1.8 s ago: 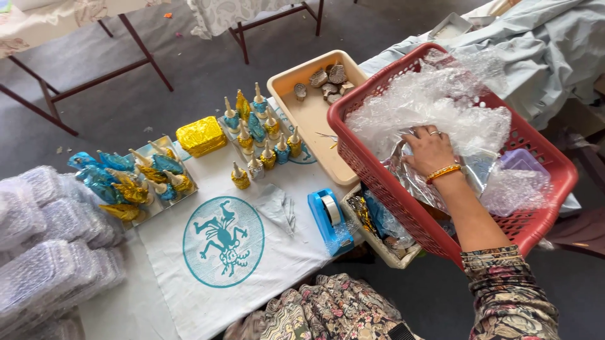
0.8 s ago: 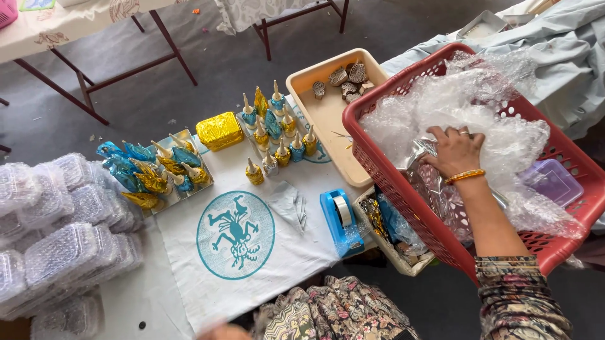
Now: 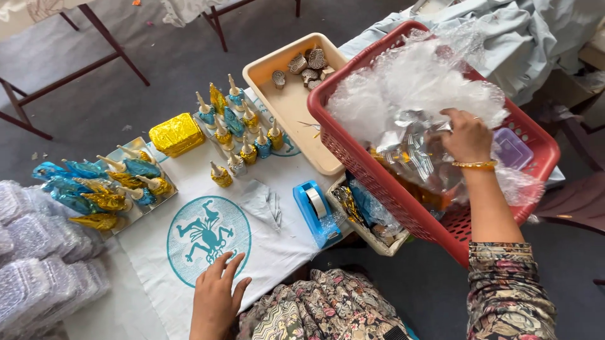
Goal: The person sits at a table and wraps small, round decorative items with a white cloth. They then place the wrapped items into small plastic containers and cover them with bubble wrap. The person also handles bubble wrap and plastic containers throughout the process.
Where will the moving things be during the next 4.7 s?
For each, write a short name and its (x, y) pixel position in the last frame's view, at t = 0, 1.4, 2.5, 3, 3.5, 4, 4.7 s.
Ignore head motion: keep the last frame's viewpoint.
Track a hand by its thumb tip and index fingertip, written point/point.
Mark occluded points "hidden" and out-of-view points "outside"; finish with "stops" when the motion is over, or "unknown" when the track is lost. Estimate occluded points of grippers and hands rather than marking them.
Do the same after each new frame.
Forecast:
silver foil sheet: (418, 151) (412, 147) (388, 158) (386, 161) (384, 132) (405, 160) (405, 160)
crumpled bubble wrap: (411, 87) (405, 89) (405, 89) (405, 89) (402, 87) (396, 98) (396, 98)
left hand: (249, 278)/(241, 252) (253, 290)/(249, 262) (247, 295)/(246, 266) (242, 299)/(241, 273) (245, 289)/(248, 263) (250, 289)/(252, 261) (202, 322)/(195, 296)
right hand: (436, 133)/(442, 112) (431, 190)/(428, 186) (398, 213)/(399, 196) (405, 201)/(404, 193) (402, 164)/(403, 155) (418, 213)/(400, 204) (303, 235)/(287, 201)

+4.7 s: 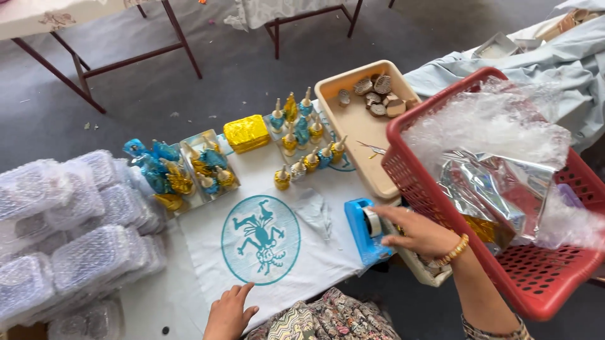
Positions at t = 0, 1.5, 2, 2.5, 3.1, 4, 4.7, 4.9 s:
small white cloth: (313, 212) (313, 212) (313, 212) (313, 212) (313, 212) (314, 209) (302, 229) (263, 227)
round carved wooden stamp block: hidden hidden hidden hidden (259, 229) (273, 225) (273, 225) hidden
right hand: (383, 244)/(370, 210) (364, 111)/(375, 96) (363, 117)/(373, 106) (372, 102)/(381, 85) (249, 252)/(233, 236) (299, 225)/(296, 199) (304, 238)/(299, 223) (273, 238)/(265, 228)

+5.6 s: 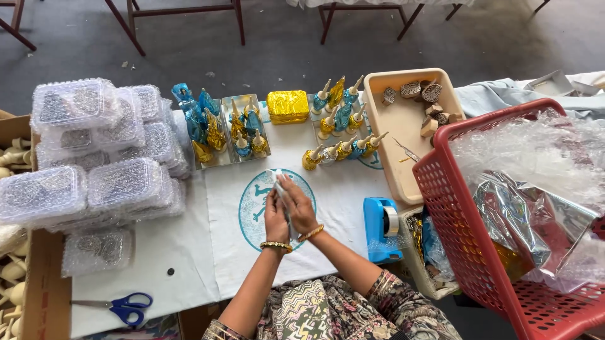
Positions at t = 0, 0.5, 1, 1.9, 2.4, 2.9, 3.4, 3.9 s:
small white cloth: (281, 187) (289, 192) (305, 216) (283, 209) (279, 207) (289, 212) (288, 198) (289, 195)
carved wooden stamp block: hidden hidden (292, 207) (266, 196) (260, 196) (262, 189) (253, 189) (263, 198)
left hand: (280, 198)/(278, 187) (277, 199)/(285, 189) (284, 200)/(293, 200) (257, 194)/(268, 192) (255, 198)/(258, 196) (266, 193)/(263, 185) (262, 191)/(257, 177) (278, 202)/(272, 191)
right hand: (283, 194)/(279, 178) (292, 196)/(292, 179) (305, 189)/(296, 190) (277, 202)/(280, 188) (278, 194)/(271, 185) (290, 193)/(280, 189) (292, 188)/(282, 181) (287, 177)/(275, 170)

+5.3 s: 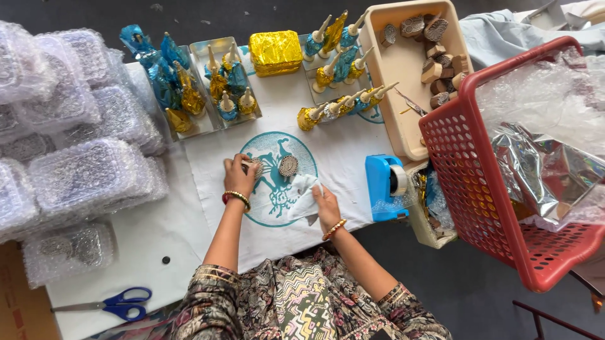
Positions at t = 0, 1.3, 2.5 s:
small white cloth: (303, 196) (309, 178) (284, 206)
round carved wooden stamp block: (288, 166) (305, 180) (267, 173)
left hand: (255, 164)/(246, 160) (305, 184)/(311, 179) (243, 172)/(253, 162)
right hand: (314, 187)/(305, 187) (313, 174)/(310, 164) (290, 209)/(286, 198)

